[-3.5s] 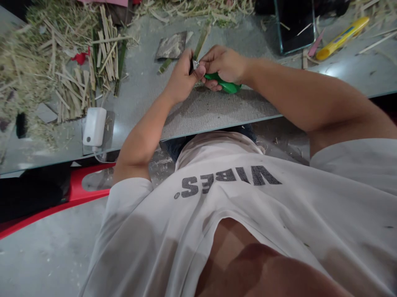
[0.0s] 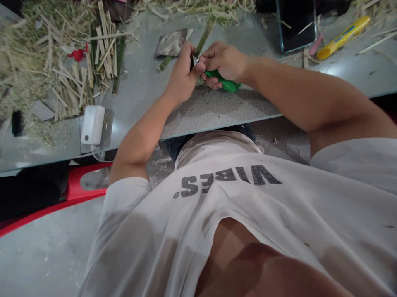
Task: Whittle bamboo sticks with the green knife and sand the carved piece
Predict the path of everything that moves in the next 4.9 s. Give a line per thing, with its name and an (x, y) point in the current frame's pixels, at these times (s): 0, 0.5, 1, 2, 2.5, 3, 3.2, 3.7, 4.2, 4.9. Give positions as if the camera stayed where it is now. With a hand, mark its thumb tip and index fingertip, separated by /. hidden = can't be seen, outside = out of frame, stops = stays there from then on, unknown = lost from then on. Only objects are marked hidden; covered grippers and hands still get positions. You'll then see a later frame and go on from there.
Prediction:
left hand: (200, 66)/(194, 64) (198, 66)/(196, 62) (195, 59)/(193, 62) (196, 68)/(192, 64) (196, 60)/(191, 64) (201, 63)/(197, 62) (202, 63)/(200, 61) (198, 63)/(191, 62) unknown
right hand: (197, 54)/(202, 76) (192, 54)/(203, 78) (190, 65)/(203, 73) (198, 75)/(204, 74) (198, 73)/(203, 73) (200, 76)/(203, 74) (198, 74)/(203, 75) (199, 76)/(203, 75) (190, 62)/(202, 71) (197, 72)/(203, 74)

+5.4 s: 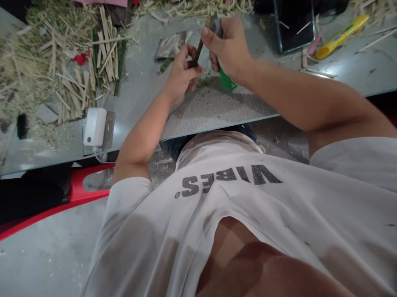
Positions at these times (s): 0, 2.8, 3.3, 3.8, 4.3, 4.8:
green utility knife: (223, 69) (221, 80) stops
left hand: (210, 62)/(194, 67) (210, 60)/(197, 79) (200, 58)/(196, 78) (209, 62)/(196, 82) (202, 50)/(196, 78) (209, 54)/(198, 79)
right hand: (200, 32)/(212, 51) (195, 77)/(204, 81) (194, 71)/(202, 75) (195, 74)/(203, 80) (192, 63)/(202, 74) (193, 66)/(203, 79)

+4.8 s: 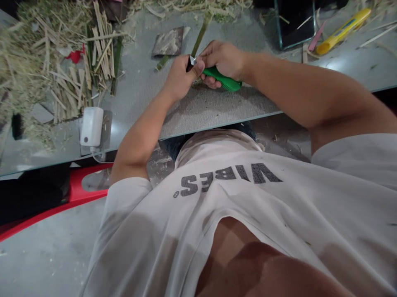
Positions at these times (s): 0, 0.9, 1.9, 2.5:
green utility knife: (219, 77) (214, 74) (223, 64) (218, 73)
left hand: (208, 51)/(197, 76) (200, 34)/(195, 73) (212, 70)/(187, 74) (212, 75)/(183, 73)
right hand: (191, 62)/(202, 77) (189, 58)/(202, 70) (188, 43)/(206, 69) (190, 54)/(205, 67)

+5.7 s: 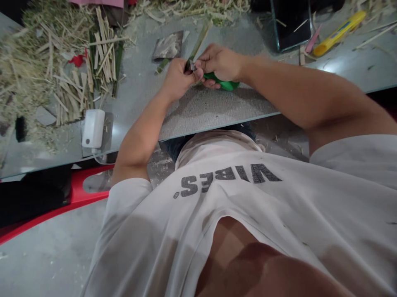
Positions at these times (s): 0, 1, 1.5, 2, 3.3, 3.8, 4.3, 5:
left hand: (207, 65)/(198, 79) (205, 66)/(196, 83) (204, 67)/(193, 83) (206, 60)/(196, 81) (205, 68)/(199, 80) (205, 59)/(196, 76) (200, 55)/(195, 75) (203, 61)/(201, 76)
right hand: (187, 67)/(202, 77) (191, 70)/(203, 76) (186, 72)/(201, 78) (192, 72)/(202, 74) (189, 45)/(205, 77) (185, 60)/(200, 75) (186, 47)/(201, 70) (189, 66)/(202, 75)

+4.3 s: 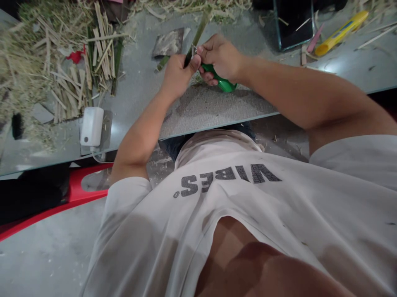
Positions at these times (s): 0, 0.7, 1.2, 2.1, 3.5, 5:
right hand: (187, 44)/(202, 68) (190, 64)/(203, 73) (189, 52)/(200, 67) (189, 63)/(200, 70) (191, 60)/(203, 74) (193, 60)/(202, 77)

